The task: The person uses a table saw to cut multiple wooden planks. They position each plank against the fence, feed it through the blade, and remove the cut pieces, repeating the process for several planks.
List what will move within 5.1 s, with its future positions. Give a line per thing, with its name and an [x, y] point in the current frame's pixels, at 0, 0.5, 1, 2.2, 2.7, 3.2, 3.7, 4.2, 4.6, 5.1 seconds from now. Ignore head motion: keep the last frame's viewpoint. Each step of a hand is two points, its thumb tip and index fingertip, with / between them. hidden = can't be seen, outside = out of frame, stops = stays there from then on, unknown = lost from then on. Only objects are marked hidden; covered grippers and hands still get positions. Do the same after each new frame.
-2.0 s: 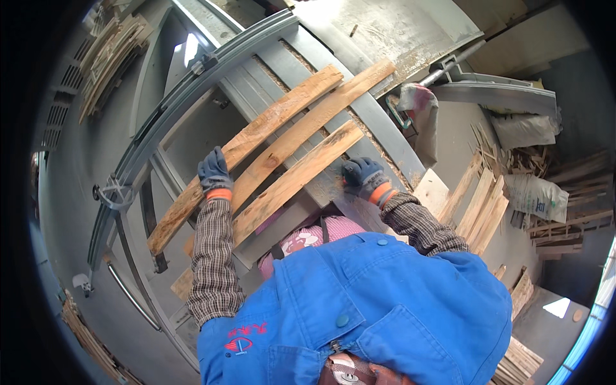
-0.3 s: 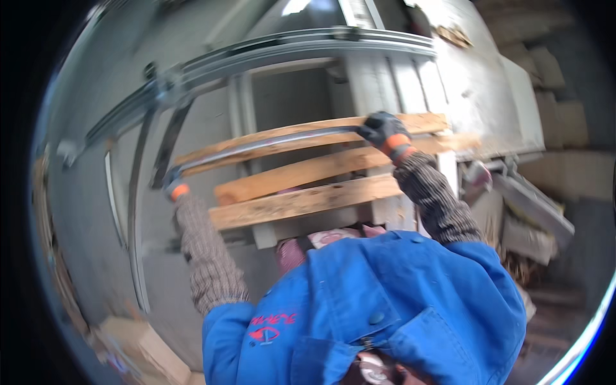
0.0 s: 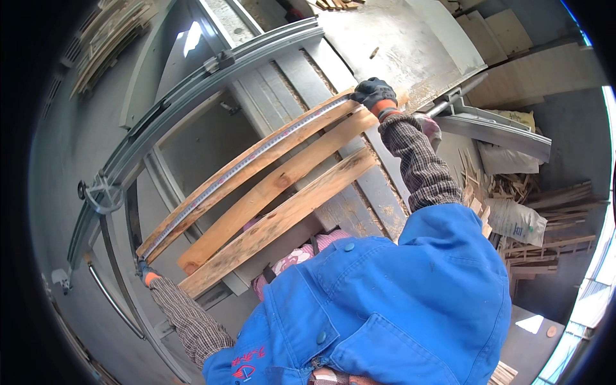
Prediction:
long wooden plank with a knot: [287, 176] [287, 176] [287, 176] [287, 176] [287, 176] [287, 176] [287, 171] [282, 169] [261, 129] [217, 108]
rough-edged wooden plank: [241, 166] [241, 166] [241, 166] [241, 166] [239, 170] [278, 228] [276, 216] [276, 215] [274, 236] [274, 236]
green tape measure with orange strap: [360, 95] [369, 97] [368, 97] [346, 203] [380, 212] [383, 218] [383, 218] [383, 218] [383, 218] hidden
left hand: [137, 251]/[143, 258] [135, 262]/[140, 265] [134, 263]/[138, 266] [203, 206]/[181, 187] [220, 207]/[205, 184] [257, 261]/[242, 237] [246, 258]/[233, 231] [257, 252]/[233, 227] [220, 213]/[212, 207] [204, 168]/[204, 166]
right hand: [355, 98]/[360, 93] [366, 97]/[370, 91] [368, 96]/[371, 90] [339, 216]/[338, 204] [372, 202]/[374, 192] [346, 189]/[342, 175] [296, 181]/[287, 163] [286, 171]/[277, 165] [297, 132]/[279, 110] [232, 112]/[219, 95]

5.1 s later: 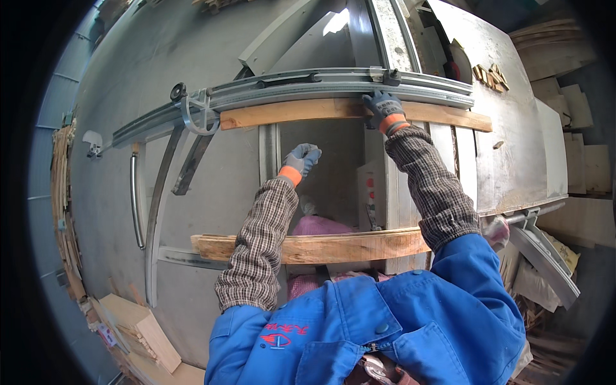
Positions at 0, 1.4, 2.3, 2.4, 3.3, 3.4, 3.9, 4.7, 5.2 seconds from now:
long wooden plank with a knot: [351, 108] [344, 115] [337, 118] [332, 118] [345, 128] [347, 125] [330, 129] [330, 118] [338, 115]
metal flip stop with curved arm: [197, 113] [197, 93] [194, 89] [193, 94] [206, 107] [206, 107] [205, 106] [191, 109] [205, 93]
left hand: [318, 150]/[315, 148] [179, 100]/[170, 99] [201, 103]/[182, 99] [209, 106]/[185, 99] [303, 126]/[307, 116] [301, 121]/[304, 111] [202, 117]/[189, 122] [189, 102]/[186, 101] [241, 102]/[227, 82]
right hand: [368, 121]/[365, 99] [356, 117]/[355, 110] [433, 118]/[432, 121] [432, 117]/[431, 120] [435, 114]/[432, 124] [432, 114]/[426, 122] [431, 121]/[425, 128] [386, 115]/[382, 122] [434, 115]/[429, 121]

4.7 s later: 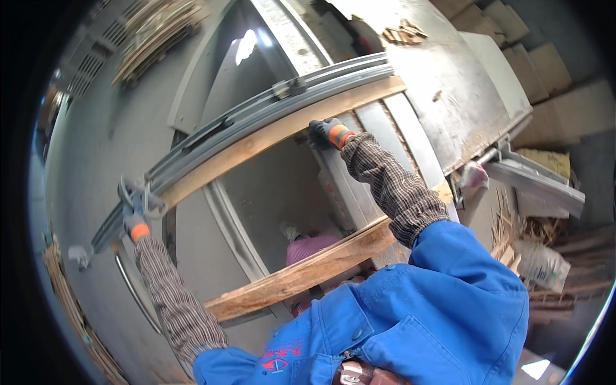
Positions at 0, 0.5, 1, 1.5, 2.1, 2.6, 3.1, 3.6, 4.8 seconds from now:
long wooden plank with a knot: [271, 134] [288, 125] [293, 122] [294, 117] [290, 119] [289, 117] [286, 122] [326, 165] [491, 65]
rough-edged wooden plank: [322, 267] [322, 267] [322, 267] [322, 267] [322, 267] [322, 267] [322, 267] [322, 267] [327, 248]
left hand: [136, 193]/[134, 192] [177, 175]/[155, 165] [255, 147]/[252, 111] [255, 150]/[249, 108] [248, 146]/[244, 109] [257, 148]/[248, 108] [248, 151]/[230, 154] [258, 181]/[264, 177] [289, 233]/[281, 227]
right hand: [316, 119]/[315, 127] [365, 97]/[362, 104] [357, 101]/[359, 107] [353, 97]/[357, 104] [354, 94]/[353, 102] [352, 94]/[355, 101] [357, 99]/[362, 105] [370, 172]/[378, 140] [525, 132]/[531, 101]

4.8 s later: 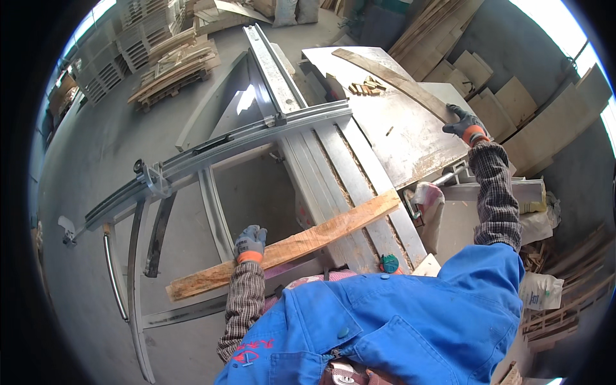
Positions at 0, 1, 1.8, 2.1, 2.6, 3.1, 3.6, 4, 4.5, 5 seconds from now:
long wooden plank with a knot: [409, 88] [427, 87] [439, 106] [462, 115] [447, 115] [488, 144] [471, 193] [495, 202] [482, 200] [443, 175]
pile of small wood offcuts: [368, 88] [368, 88] [365, 90] [368, 97] [370, 98] [379, 101] [381, 103] [384, 103] [383, 101] [379, 97]
right hand: [446, 128]/[448, 105] [448, 105]/[442, 85] [462, 127]/[457, 106] [485, 137]/[481, 114] [470, 137]/[465, 115] [520, 173]/[514, 145] [508, 237]/[510, 209] [510, 246]/[518, 222] [500, 243]/[506, 220] [463, 227]/[472, 206]

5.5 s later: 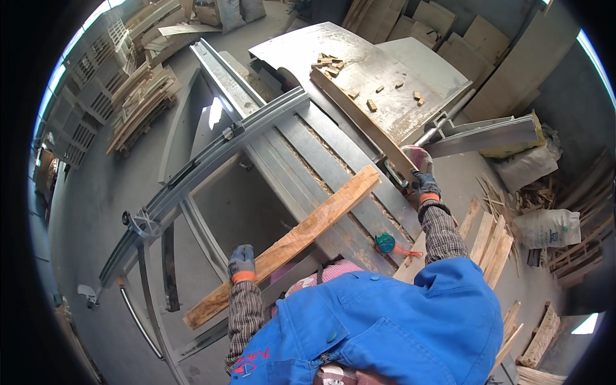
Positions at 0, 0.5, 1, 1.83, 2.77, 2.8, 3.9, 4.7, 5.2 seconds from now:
long wooden plank with a knot: [375, 133] [400, 127] [311, 159] [281, 166] [264, 157] [268, 152] [236, 173] [242, 165] [242, 166]
rough-edged wooden plank: [287, 245] [286, 247] [280, 258] stops
pale speckled wooden plank: hidden [294, 252] hidden hidden hidden hidden [293, 275] stops
left hand: [249, 246]/[248, 246] [248, 251]/[248, 251] [250, 247]/[246, 241] [228, 225]/[237, 222] [220, 213]/[227, 209] [219, 209]/[226, 206] [205, 202]/[206, 202] [197, 207]/[201, 208] [196, 204]/[203, 207]
right hand: [413, 182]/[417, 172] [419, 165]/[425, 151] [306, 157]/[310, 161] [275, 168]/[281, 171] [268, 150]/[271, 157] [270, 149]/[272, 156] [229, 178]/[233, 181] [239, 166]/[243, 172] [239, 161]/[240, 167]

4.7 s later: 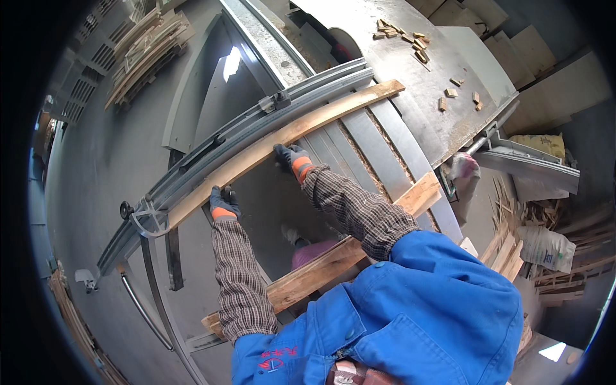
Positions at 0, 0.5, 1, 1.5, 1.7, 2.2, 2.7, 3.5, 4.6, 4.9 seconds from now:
long wooden plank with a knot: [277, 141] [279, 145] [274, 141] [274, 143] [276, 142] [280, 139] [270, 127] stops
dark weathered wooden plank: [491, 248] [491, 248] [491, 248] [491, 248] [491, 248] [491, 248] [491, 248] [467, 293] [400, 87] [309, 141]
left hand: [214, 187]/[219, 188] [215, 187]/[224, 190] [222, 185]/[227, 186] [228, 177]/[228, 176] [229, 179]/[230, 177] [221, 185]/[223, 184] [225, 188]/[234, 188] [239, 198]/[248, 196] [289, 219]/[292, 211] [249, 173]/[254, 174]
right hand: [275, 144]/[278, 151] [277, 139]/[276, 144] [278, 132]/[279, 144] [286, 135]/[286, 142] [285, 136]/[288, 144] [276, 140]/[282, 151] [341, 154]/[339, 151] [456, 285]/[469, 287] [453, 59]/[441, 53] [362, 109]/[353, 105]

